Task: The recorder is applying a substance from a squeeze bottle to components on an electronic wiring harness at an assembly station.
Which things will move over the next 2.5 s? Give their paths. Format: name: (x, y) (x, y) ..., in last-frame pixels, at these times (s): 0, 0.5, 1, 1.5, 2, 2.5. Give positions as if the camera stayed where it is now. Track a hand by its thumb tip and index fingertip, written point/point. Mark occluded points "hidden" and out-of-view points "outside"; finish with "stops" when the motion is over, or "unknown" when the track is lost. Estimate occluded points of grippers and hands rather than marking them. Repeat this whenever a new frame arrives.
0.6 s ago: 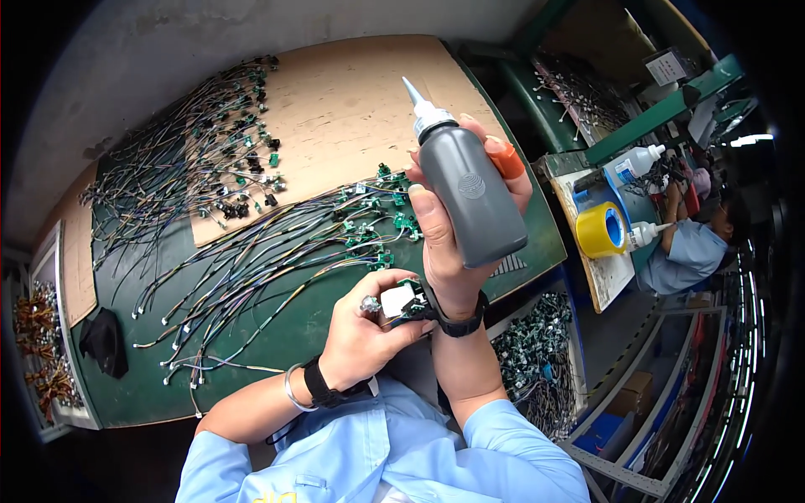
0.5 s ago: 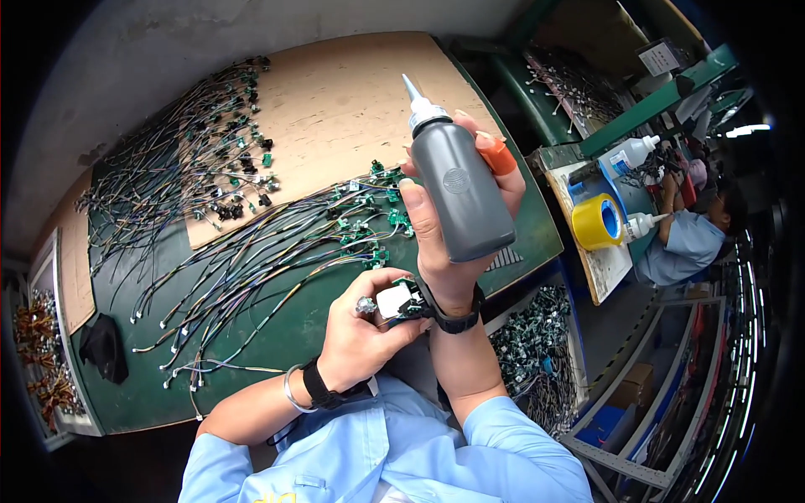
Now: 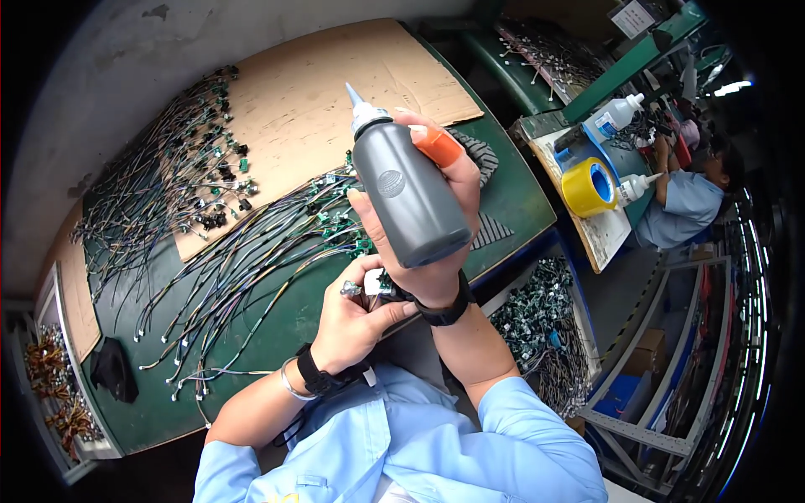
dark gray squeeze bottle: (405, 186) (373, 206) (443, 163) (387, 158) (390, 164) (344, 292)
wire harness with green circuit boards: (389, 285) (389, 299) (373, 256) (324, 218) (318, 223) (249, 162)
left hand: (414, 310)/(397, 265) (430, 317)/(415, 278) (397, 290)/(386, 250) (317, 221)/(329, 210) (298, 203)/(317, 202) (227, 165)/(243, 152)
right hand: (351, 209)/(414, 140) (365, 216)/(405, 160) (408, 169)/(447, 125) (373, 169)/(393, 123) (358, 184)/(384, 133) (313, 307)/(378, 259)

